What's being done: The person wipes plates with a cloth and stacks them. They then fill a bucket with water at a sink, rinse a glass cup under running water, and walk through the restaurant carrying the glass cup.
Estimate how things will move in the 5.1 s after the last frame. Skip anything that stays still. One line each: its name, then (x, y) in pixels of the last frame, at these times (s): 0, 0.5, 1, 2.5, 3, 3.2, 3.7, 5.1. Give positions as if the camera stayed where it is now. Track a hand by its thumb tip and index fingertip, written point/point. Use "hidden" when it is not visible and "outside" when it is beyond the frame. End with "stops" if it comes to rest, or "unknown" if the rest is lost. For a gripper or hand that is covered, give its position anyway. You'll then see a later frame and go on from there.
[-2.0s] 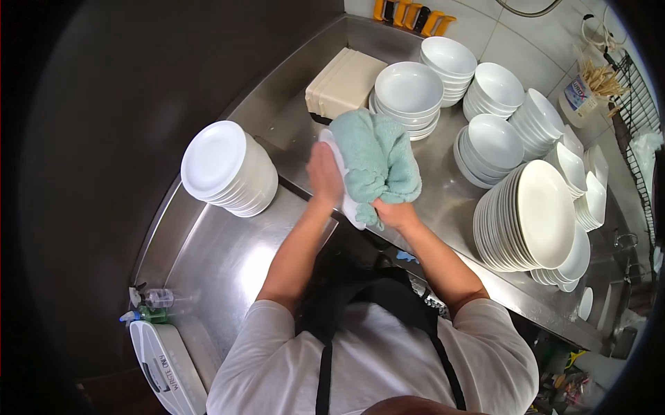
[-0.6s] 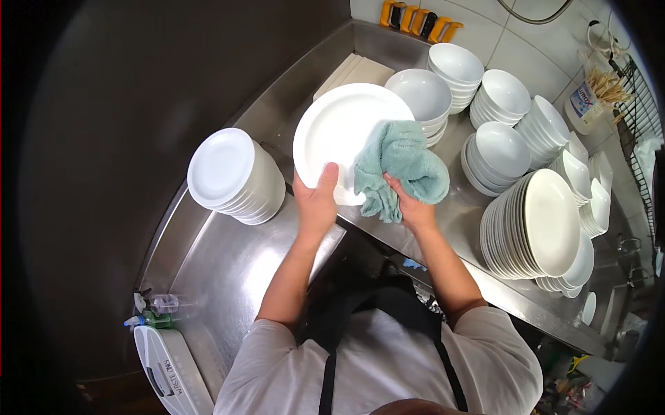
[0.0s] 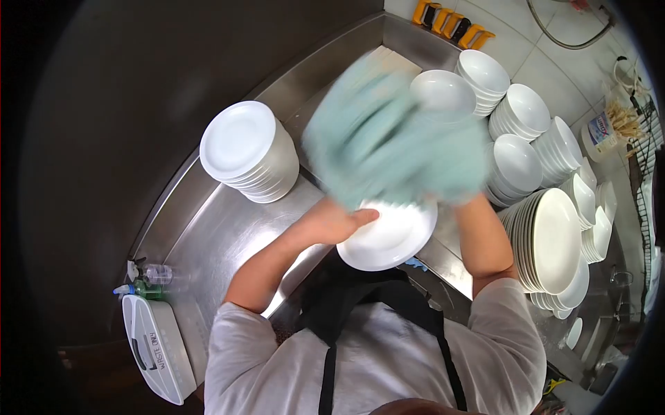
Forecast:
green cloth: (393, 140) (443, 152) (448, 158) (444, 165) (443, 136) (403, 179) (393, 202) (452, 77)
white plate: (387, 226) (207, 153) (236, 138) (246, 133) stops
white plate: (405, 178) (405, 178) (405, 178) (405, 175) (399, 183) (352, 159) (345, 158) (221, 148)
left hand: (373, 205)/(370, 174) (193, 173)/(178, 165) (215, 161)/(204, 153) (377, 172)/(381, 167) (417, 148)/(424, 147) (384, 149)/(402, 148) (340, 138)/(350, 133) (205, 178)/(188, 166)
right hand: (410, 161)/(411, 124) (438, 154)/(446, 139) (440, 161)/(448, 147) (433, 176)/(442, 164) (430, 150)/(433, 139) (386, 207)/(405, 174) (377, 234)/(384, 194) (443, 99)/(455, 80)

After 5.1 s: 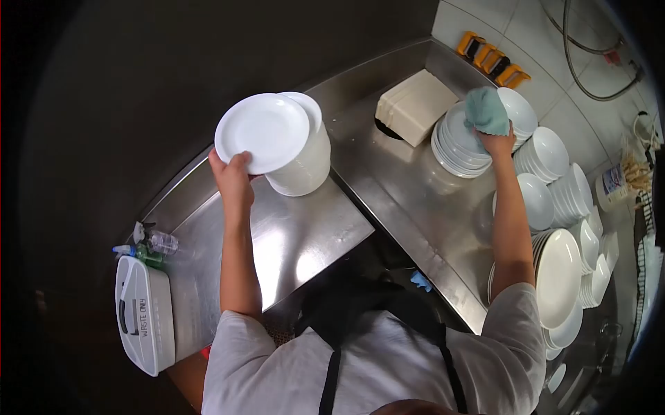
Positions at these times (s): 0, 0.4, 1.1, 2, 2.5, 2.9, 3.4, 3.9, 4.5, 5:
white plate: (262, 133) (249, 132) (252, 124) (172, 202) (134, 237) (156, 230) (150, 234) (128, 244) (142, 234) hidden
stack of white plates: (296, 158) (296, 158) (288, 148) (208, 210) (166, 238) (172, 239) (165, 239) (153, 247) (160, 246) hidden
left hand: (245, 156)/(229, 141) (244, 150)/(229, 137) (242, 144)/(268, 144) (180, 215)/(194, 205) (159, 251)/(168, 245) (165, 302)/(151, 291) (150, 321)/(148, 323) (149, 294)/(143, 299) (171, 291)/(162, 267) (348, 297)/(353, 292)
right hand: (476, 130)/(489, 114) (419, 124)/(442, 102) (334, 127)/(329, 133) (271, 191)/(269, 192) (210, 205)/(210, 205) (207, 214)/(208, 214) (204, 219)/(204, 219) (190, 213)/(186, 216) (238, 229)/(236, 230) (407, 320)/(382, 311)

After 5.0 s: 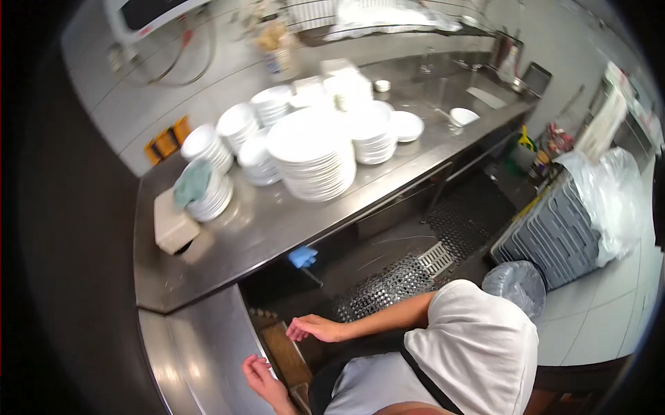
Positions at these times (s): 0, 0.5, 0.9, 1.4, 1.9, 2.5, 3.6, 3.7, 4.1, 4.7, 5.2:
clear glass cup: hidden hidden hidden hidden hidden (580, 178) (488, 89) (488, 82) (481, 104) (482, 94) (482, 90)
left hand: (254, 362)/(256, 356) (422, 274)/(410, 258) (454, 262)/(459, 247) (524, 257)/(533, 251) (495, 212)/(489, 200) (500, 204)/(493, 196) (492, 93)/(482, 89) (488, 88)/(476, 83) (482, 96)/(476, 99) stops
right hand: (295, 319)/(290, 336) (439, 231)/(431, 240) (519, 317)/(513, 317) (515, 307)/(512, 307) (574, 190)/(573, 186) (580, 179)/(584, 174) (496, 90)/(495, 90) (495, 84)/(494, 84) (487, 104)/(486, 105) (484, 93)/(484, 94) (485, 90)/(485, 91)

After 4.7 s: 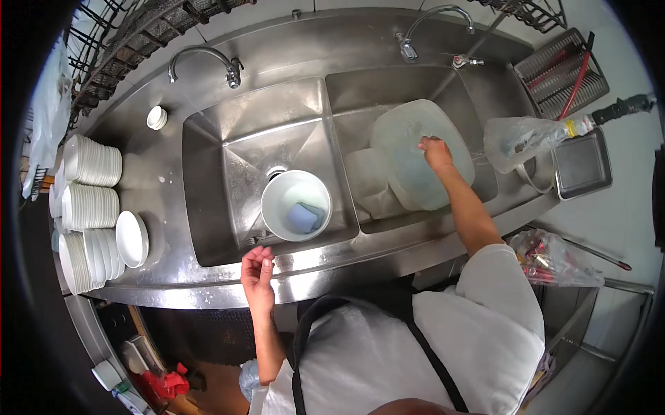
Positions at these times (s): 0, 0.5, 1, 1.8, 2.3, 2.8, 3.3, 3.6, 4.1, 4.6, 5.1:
clear glass cup: (416, 142) (417, 139) (339, 177) (254, 201) (290, 235) (411, 167) (408, 162) (411, 142) (276, 206) (217, 203) (205, 254)
small white bucket: (296, 205) (296, 205) (296, 205) (296, 205) (296, 205) (296, 205) (296, 205) (296, 205) (296, 205) (296, 205) (281, 194)
left hand: (268, 259)/(262, 249) (264, 269)/(259, 256) (317, 235)/(292, 200) (250, 205)/(255, 190) (265, 224)/(303, 220) (241, 243)/(262, 229) (242, 261)/(257, 245) (298, 249)/(285, 222) (288, 215)/(265, 182) (195, 200)/(226, 193) (183, 257)/(206, 238)
right hand: (423, 143)/(425, 144) (423, 144)/(423, 144) (356, 188)/(356, 183) (304, 226)/(305, 213) (315, 245)/(314, 237) (419, 166)/(418, 166) (413, 168)/(411, 169) (418, 155)/(418, 155) (301, 214)/(292, 198) (340, 192)/(345, 188) (308, 172)/(311, 172)

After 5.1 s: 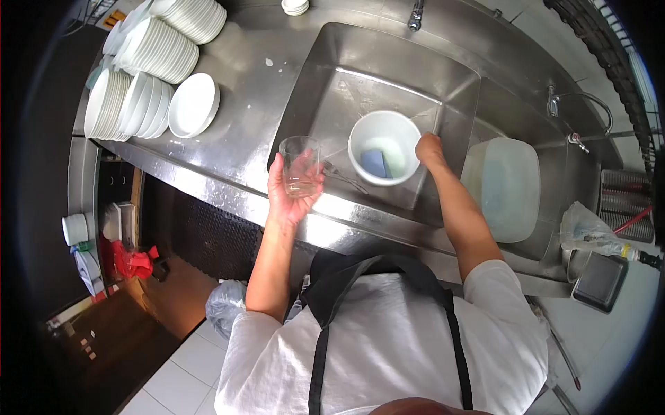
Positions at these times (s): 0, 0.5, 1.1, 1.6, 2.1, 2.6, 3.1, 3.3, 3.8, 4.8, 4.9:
clear glass cup: (300, 166) (301, 169) (322, 189) (316, 195) (321, 205) (299, 175) (242, 113) stops
small white bucket: (384, 148) (385, 132) stops
translucent plastic jug scoop: (473, 176) (473, 176) (450, 190) (514, 192) (494, 185) (533, 184) (453, 122) (354, 106) (277, 113) (287, 110) (321, 110)
left hand: (275, 155)/(313, 150) (279, 163)/(304, 147) (310, 183)/(326, 163) (302, 197)/(317, 177) (306, 212)/(322, 188) (298, 187)/(282, 157) (260, 119)/(226, 114) (250, 126)/(209, 119) (248, 260)/(234, 264) (274, 255)/(272, 256) (275, 255)/(273, 255)
right hand: (421, 145)/(421, 146) (503, 166)/(507, 169) (451, 201)/(455, 192) (529, 190)/(537, 194) (506, 188)/(507, 192) (535, 214)/(533, 213) (491, 164)/(488, 168) (407, 134)/(403, 131) (291, 119)/(305, 120) (321, 123)/(323, 124) (372, 133)/(368, 132)

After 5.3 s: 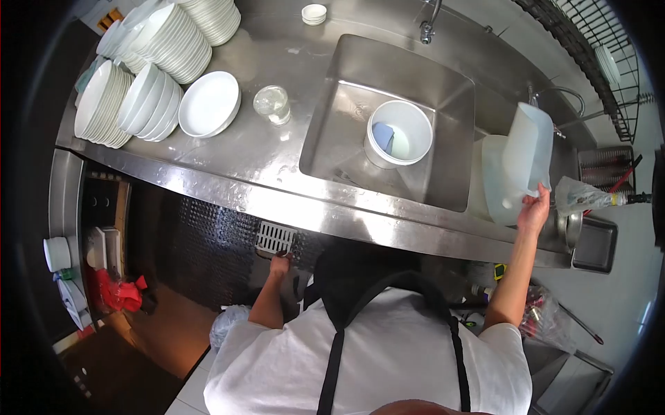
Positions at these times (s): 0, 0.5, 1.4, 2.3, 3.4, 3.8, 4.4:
translucent plastic jug scoop: (527, 154) (512, 183) (502, 164) (486, 155) (501, 186) (490, 172) (505, 149)
left hand: (290, 253)/(287, 253) (318, 252)/(319, 253) (327, 258)/(322, 256) (315, 269)/(314, 270) (322, 268)/(320, 270) (325, 263)/(321, 262) (322, 253)/(315, 251)
right hand: (542, 185)/(537, 186) (517, 187)/(519, 194) (513, 180)/(511, 181) (510, 156)/(512, 165) (498, 185)/(499, 186) (499, 178)/(496, 179) (526, 169)/(522, 165)

